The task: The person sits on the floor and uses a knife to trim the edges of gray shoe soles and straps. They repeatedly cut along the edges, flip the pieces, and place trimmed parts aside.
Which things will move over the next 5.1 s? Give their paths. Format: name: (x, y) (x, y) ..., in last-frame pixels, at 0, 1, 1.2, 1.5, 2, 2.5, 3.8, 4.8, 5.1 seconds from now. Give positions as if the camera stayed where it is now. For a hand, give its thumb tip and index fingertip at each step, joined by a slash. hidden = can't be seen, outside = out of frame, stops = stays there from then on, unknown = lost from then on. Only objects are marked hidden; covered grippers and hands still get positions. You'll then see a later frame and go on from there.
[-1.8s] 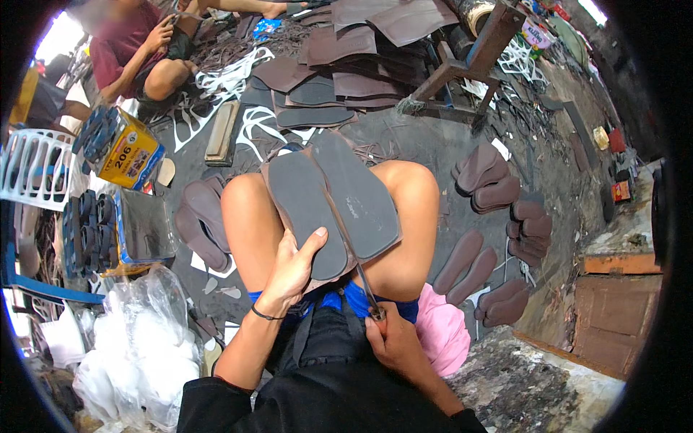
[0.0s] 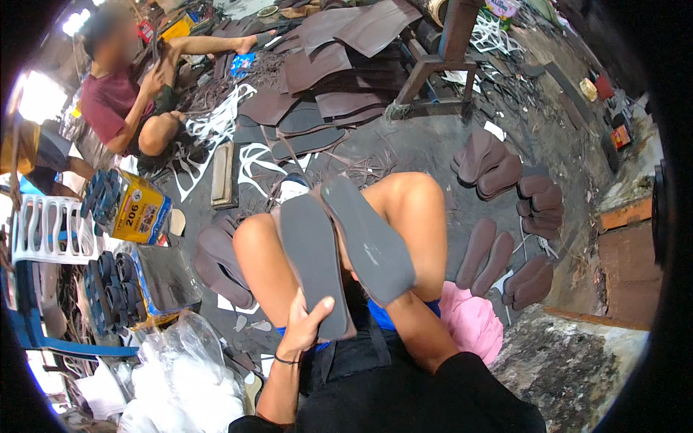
long knife with orange handle: hidden (335, 316) (328, 309) (307, 262) (352, 336) (345, 349) (380, 309) (318, 276) (288, 227)
gray and brown shoe sole: (315, 263) (289, 330) (294, 332) (299, 330) (284, 358) (312, 380) (294, 265) (291, 283) (292, 284)
gray and brown shoe sole: (367, 240) (337, 221) stops
left hand: (339, 306)/(331, 280) (236, 273)/(241, 262) (246, 277)/(248, 265) (264, 287)/(260, 267) (280, 327)/(276, 310) (325, 365)/(325, 347) (315, 292)/(324, 276) (299, 319)/(316, 311) (302, 324)/(322, 318)
right hand: (333, 246)/(337, 235) (389, 340)/(386, 323) (383, 333)/(380, 315) (354, 293)/(349, 273) (406, 348)/(403, 332) (397, 361)/(390, 342) (415, 335)/(416, 318) (349, 298)/(351, 282) (310, 247)/(313, 234)

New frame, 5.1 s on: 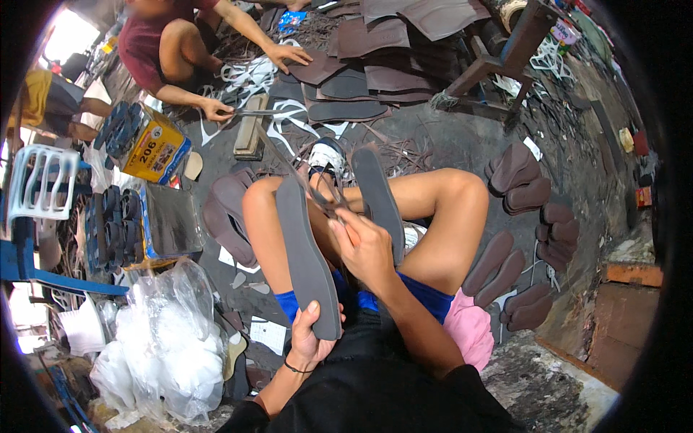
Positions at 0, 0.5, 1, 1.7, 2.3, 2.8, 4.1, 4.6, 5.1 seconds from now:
long knife with orange handle: (314, 197) (316, 182) (353, 290) (350, 257) (355, 220) (374, 236) (361, 233) (367, 213) (450, 218)
gray and brown shoe sole: (305, 258) (314, 284) (297, 299) (323, 309) (312, 270) (316, 216) (333, 221) (331, 227) (425, 196)
left hand: (307, 303)/(328, 300) (296, 235)/(300, 219) (273, 235)/(292, 234) (325, 275)/(340, 260) (351, 246)/(328, 219) (319, 205)/(342, 194) (306, 235)/(351, 224) (304, 255)/(339, 234) (384, 249)/(389, 230)
right hand: (333, 223)/(339, 210) (333, 246)/(342, 225) (393, 322)/(398, 302) (414, 285)/(413, 260) (399, 247)/(371, 225) (400, 290)/(411, 268) (346, 285)/(360, 259) (340, 282)/(353, 247) (413, 257)/(416, 246)

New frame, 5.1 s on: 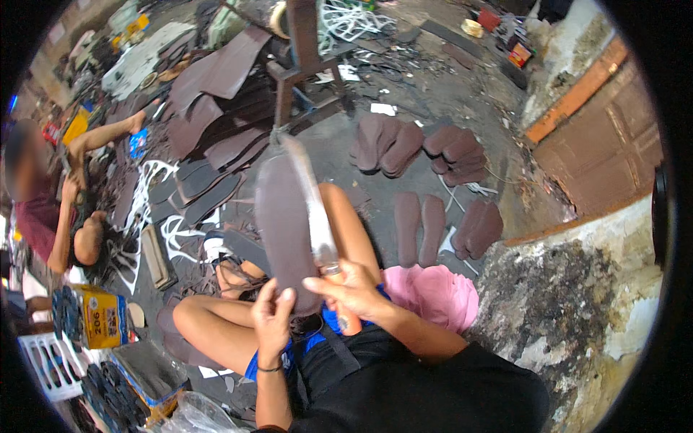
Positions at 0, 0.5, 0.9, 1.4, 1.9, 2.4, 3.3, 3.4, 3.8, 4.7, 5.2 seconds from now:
long knife with orange handle: (319, 233) (428, 241) (380, 205) (283, 287) (282, 325) (256, 305) (291, 334) (298, 338) (272, 331) (237, 278) (313, 314)
gray and brown shoe sole: (286, 233) (405, 229) stops
gray and brown shoe sole: (249, 253) (263, 264) (208, 298) (168, 340) (173, 342) (180, 345) (123, 371) (110, 359) (116, 327) (131, 361) (173, 320)
left hand: (288, 292)/(286, 275) (295, 263)/(259, 260) (272, 278)/(248, 267) (237, 321)/(234, 306) (258, 339)/(245, 319) (260, 346)/(255, 326) (194, 327)/(201, 315) (203, 334)/(213, 324) (234, 342)/(241, 329) (247, 338)/(254, 311) (232, 303)/(241, 287)
right hand: (309, 284)/(313, 272) (414, 243)/(419, 240) (372, 255)/(371, 249) (334, 321)/(327, 299) (327, 334)/(317, 319) (297, 317)/(290, 302) (340, 340)/(329, 322) (345, 341)/(333, 323) (329, 326)/(319, 307) (298, 310)/(275, 288) (363, 333)/(361, 315)

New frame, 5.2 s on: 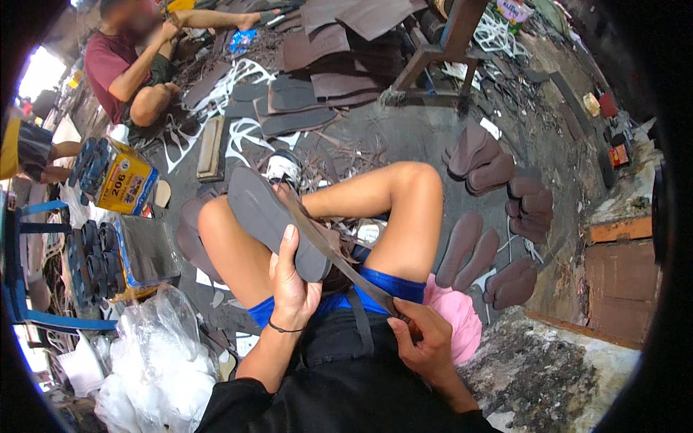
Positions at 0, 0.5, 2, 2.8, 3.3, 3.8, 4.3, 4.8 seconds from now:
long knife with orange handle: (357, 279) (311, 270) (300, 299) (324, 296) (340, 326) (327, 349) (344, 304) (357, 266)
gray and brown shoe sole: (276, 222) (277, 247) (273, 313) (263, 325) (277, 350) (300, 385) (281, 322) (284, 230)
left hand: (287, 228)/(302, 216) (285, 269)/(299, 269) (218, 250)/(228, 237) (243, 300)/(244, 272) (256, 321)/(262, 300) (304, 371)/(308, 349) (256, 292)/(253, 271) (291, 236)/(306, 225)
right hand: (392, 321)/(401, 304) (342, 302)/(347, 285) (348, 326)/(350, 306) (373, 321)/(374, 302) (394, 341)/(396, 323) (383, 363)/(381, 343) (354, 293)/(349, 280) (390, 311)/(399, 295)

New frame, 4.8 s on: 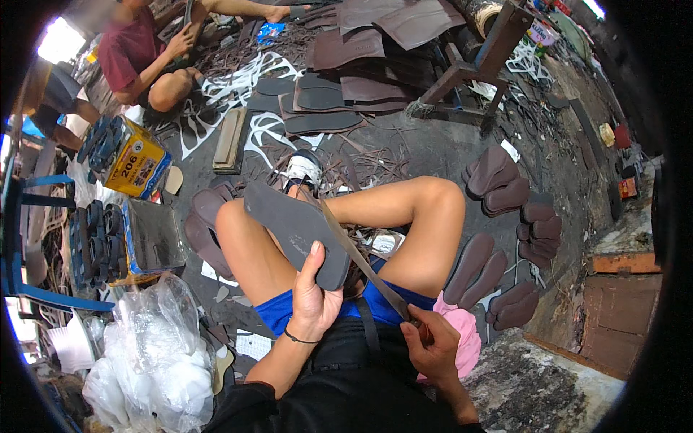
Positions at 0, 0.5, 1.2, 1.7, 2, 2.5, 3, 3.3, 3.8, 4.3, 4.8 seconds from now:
long knife with orange handle: (374, 278) (360, 290) (321, 278) (406, 206) (456, 243) (484, 314) (496, 234) (506, 235) (509, 219) (496, 212) (434, 182)
gray and brown shoe sole: (298, 233) (298, 248) (291, 264) (331, 258) (357, 232) (485, 275) stops
brown sheet with two gray soles: (363, 11) (363, 11) (363, 11) (363, 11) (363, 11) (363, 11) (363, 11) (363, 11) (366, 10) (353, 52) (363, 134)
left hand: (312, 245)/(326, 234) (313, 272)/(323, 263) (301, 301)/(314, 288) (275, 253)/(286, 235) (298, 209)/(301, 174) (316, 219)/(312, 194) (310, 140)/(297, 132) (363, 66)/(355, 68) (366, 29)/(342, 34) (334, 78)/(320, 86) (354, 232)/(376, 207)
right hand: (402, 326)/(413, 310) (385, 326)/(393, 311) (349, 308)/(357, 297) (397, 260)/(374, 249) (416, 285)/(413, 277) (480, 303)/(482, 306) (485, 243)/(482, 242) (489, 248)/(488, 246) (482, 243)/(484, 243) (470, 233)/(472, 233) (417, 200)/(407, 202)

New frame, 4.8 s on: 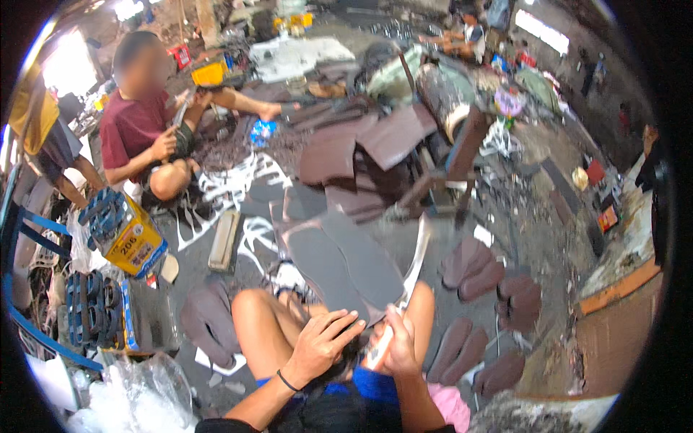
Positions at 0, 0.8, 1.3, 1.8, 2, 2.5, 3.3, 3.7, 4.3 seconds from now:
long knife with orange handle: (406, 292) (383, 369) (363, 379) (351, 373) (350, 371) (339, 347) (318, 303) (336, 335) (338, 346)
brown sheet with two gray soles: (344, 265) (330, 330) (329, 337) (328, 336) (330, 333) (331, 332) (326, 332) (331, 345) (333, 354)
left hand: (339, 339)/(356, 319) (327, 339)/(327, 332) (322, 347)/(326, 344) (327, 353)/(327, 345) (328, 354)/(328, 345) (329, 356)/(327, 346) (323, 363)/(319, 348) (298, 326)/(303, 320) (298, 327)/(299, 321)
right hand: (391, 310)/(384, 310) (385, 414)/(394, 396) (372, 415)/(380, 403) (352, 392)/(362, 384) (347, 387)/(354, 379) (334, 370)/(337, 352) (338, 359)/(331, 344) (342, 369)/(340, 353) (347, 371)/(347, 361)

